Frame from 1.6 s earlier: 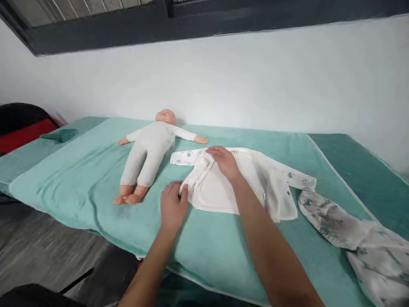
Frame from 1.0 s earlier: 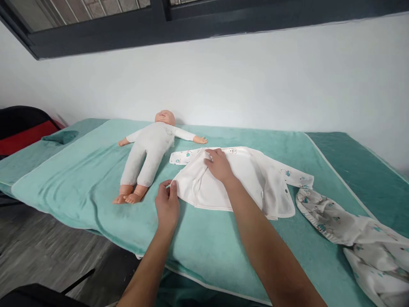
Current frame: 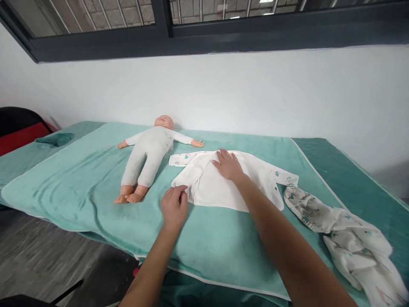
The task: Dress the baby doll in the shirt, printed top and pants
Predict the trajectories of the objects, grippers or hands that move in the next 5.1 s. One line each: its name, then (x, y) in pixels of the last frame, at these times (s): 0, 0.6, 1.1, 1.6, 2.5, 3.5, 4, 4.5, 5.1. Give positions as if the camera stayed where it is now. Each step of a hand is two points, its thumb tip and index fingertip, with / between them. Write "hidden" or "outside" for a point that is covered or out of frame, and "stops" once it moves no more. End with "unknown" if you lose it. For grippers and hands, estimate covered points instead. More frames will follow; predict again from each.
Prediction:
baby doll: (153, 147) (153, 147) (158, 147) (167, 143) (233, 173) (246, 176) (243, 180) (238, 183) (240, 173)
white printed baby top: (229, 181) (218, 181) (218, 181) (218, 181) (218, 181) (208, 184) (206, 184) (208, 187) (207, 183)
left hand: (181, 191)/(187, 188) (161, 170)/(158, 158) unknown
right hand: (214, 160)/(217, 152) (215, 154)/(219, 148) (165, 124)/(174, 127) unknown

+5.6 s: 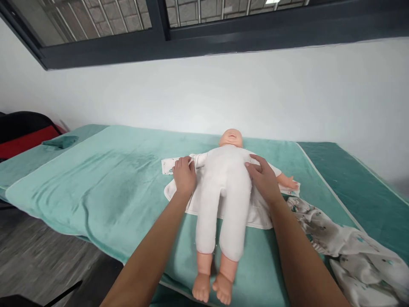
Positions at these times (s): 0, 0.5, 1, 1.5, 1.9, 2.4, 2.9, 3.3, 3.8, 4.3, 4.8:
white printed baby top: (197, 188) (193, 183) (196, 174) (205, 163) (206, 167) stops
left hand: (191, 163)/(192, 160) (192, 164)/(187, 163) (202, 146)/(202, 147) (229, 182)/(233, 183) (195, 196)/(194, 180) (195, 196)/(189, 201) unknown
right hand: (246, 163)/(248, 157) (239, 160)/(248, 163) (235, 163)/(246, 160) stops

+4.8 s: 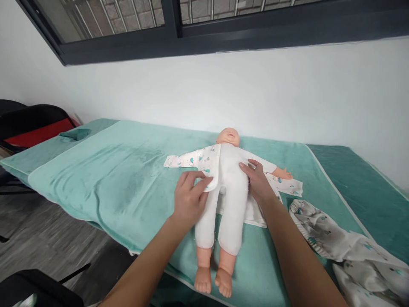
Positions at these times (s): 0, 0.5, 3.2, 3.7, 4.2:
baby doll: (225, 174) (227, 175) (216, 172) (218, 173) (218, 182)
white printed baby top: (210, 166) (212, 169) (259, 186) (257, 179) (227, 179)
left hand: (201, 185)/(213, 179) (217, 192)/(219, 192) (234, 162)/(240, 157) (244, 159)/(247, 152) (243, 143)/(244, 146)
right hand: (239, 162)/(249, 160) (240, 163)/(248, 160) (316, 155)/(303, 160) (290, 160)/(290, 145) (244, 178)/(240, 161)

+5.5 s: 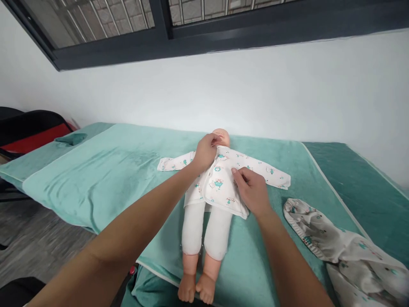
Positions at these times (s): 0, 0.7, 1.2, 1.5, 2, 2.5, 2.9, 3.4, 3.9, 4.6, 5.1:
baby doll: (210, 189) (210, 189) (210, 189) (210, 189) (210, 189) (210, 189) (210, 189) (210, 189) (210, 189) (213, 185) (218, 178)
white printed baby top: (217, 179) (214, 176) (214, 178) (212, 176) (211, 177) (215, 175) (212, 177) (211, 177) (209, 177) (214, 177) (218, 172)
left hand: (215, 145)/(221, 140) (189, 207)/(191, 192) (181, 202)/(184, 194) (185, 200)/(192, 195) (185, 202)/(189, 207) (173, 172)/(174, 160) (169, 170)/(169, 160) (170, 171)/(169, 159) (166, 170)/(170, 164) (196, 167)/(199, 161) (197, 162)/(197, 157)
right hand: (233, 168)/(239, 183) (236, 212)/(239, 212) (249, 216)/(249, 203) (242, 216)/(237, 200) (244, 217)/(243, 216) (224, 177)/(225, 169) (204, 149)/(204, 145) (208, 153)/(203, 146) (222, 207)/(216, 193) (239, 169)/(245, 166) (253, 169)/(264, 162)

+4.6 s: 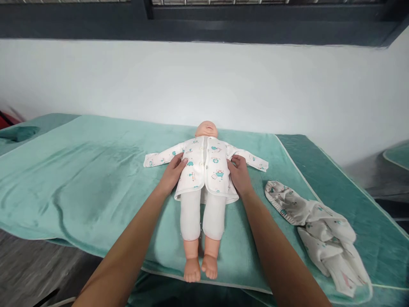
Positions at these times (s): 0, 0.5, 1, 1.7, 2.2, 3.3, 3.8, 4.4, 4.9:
baby doll: (204, 175) (208, 169) (208, 169) (208, 169) (208, 170) (208, 160) stops
white printed baby top: (206, 166) (209, 162) (209, 162) (209, 165) (209, 162) (210, 151) (210, 151) (205, 156) (205, 156)
white printed baby pants: (320, 230) (320, 230) (320, 230) (345, 242) (309, 228) (305, 217) (305, 217) (305, 217) (248, 213)
left hand: (187, 158)/(188, 153) (187, 154)/(185, 149) (171, 155)/(164, 148) (206, 265)/(206, 224) (189, 165)/(186, 158) (179, 149)/(178, 146) (158, 146)/(157, 145) (160, 158)/(154, 152) (216, 191)/(214, 164)
right hand: (227, 159)/(232, 156) (239, 158)/(247, 151) (258, 161)/(268, 151) (292, 216)/(284, 209) (237, 166)/(238, 170) (238, 158)/(242, 151) (262, 155)/(266, 154) (243, 190)/(243, 180) (250, 152)/(244, 163)

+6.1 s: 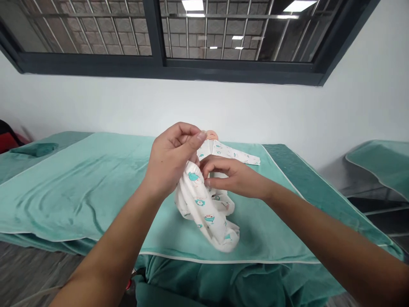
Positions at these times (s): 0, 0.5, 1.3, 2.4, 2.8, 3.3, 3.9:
white printed baby pants: (203, 203) (206, 197) (211, 169) (214, 192) (211, 217) (215, 224) (215, 196)
left hand: (205, 132)/(198, 136) (218, 173)/(201, 184) (205, 130)/(205, 130) (209, 174)/(215, 173) (216, 191)/(214, 191) (222, 201)/(220, 204) (218, 174)/(219, 165)
right hand: (203, 183)/(204, 181) (217, 142)/(224, 156) (221, 118)/(224, 139) (222, 140)/(214, 147) (224, 203)/(221, 199) (228, 203)/(225, 200) (234, 173)/(232, 172)

